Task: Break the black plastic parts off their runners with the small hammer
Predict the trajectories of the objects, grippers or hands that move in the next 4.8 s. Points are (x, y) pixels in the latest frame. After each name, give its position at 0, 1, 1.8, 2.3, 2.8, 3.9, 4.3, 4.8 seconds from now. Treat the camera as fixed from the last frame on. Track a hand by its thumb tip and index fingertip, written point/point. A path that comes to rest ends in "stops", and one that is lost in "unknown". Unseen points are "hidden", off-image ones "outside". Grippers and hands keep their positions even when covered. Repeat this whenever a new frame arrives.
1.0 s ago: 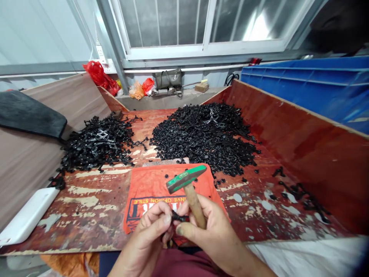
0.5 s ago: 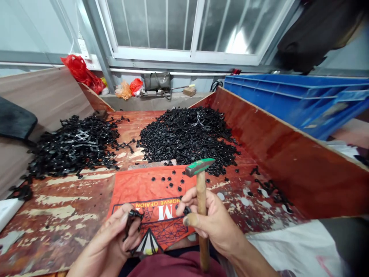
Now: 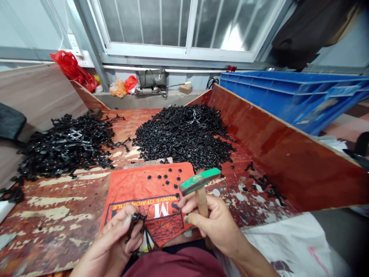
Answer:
small green-headed hammer with wooden handle: (202, 205) (185, 197) (199, 214) (199, 213) (193, 218) (195, 212) (195, 214) (195, 215)
black plastic runner with parts: (136, 225) (122, 215) (142, 210) (144, 212) stops
left hand: (132, 215)/(135, 218) (129, 215)/(123, 222) (152, 205)/(148, 212) (154, 208)/(151, 214) (152, 207)/(152, 214) (151, 209)/(153, 213) stops
right hand: (187, 216)/(186, 213) (179, 197)/(177, 200) (194, 210)/(182, 196) (193, 209)/(180, 196) (187, 217)/(171, 201) (189, 213)/(176, 197) stops

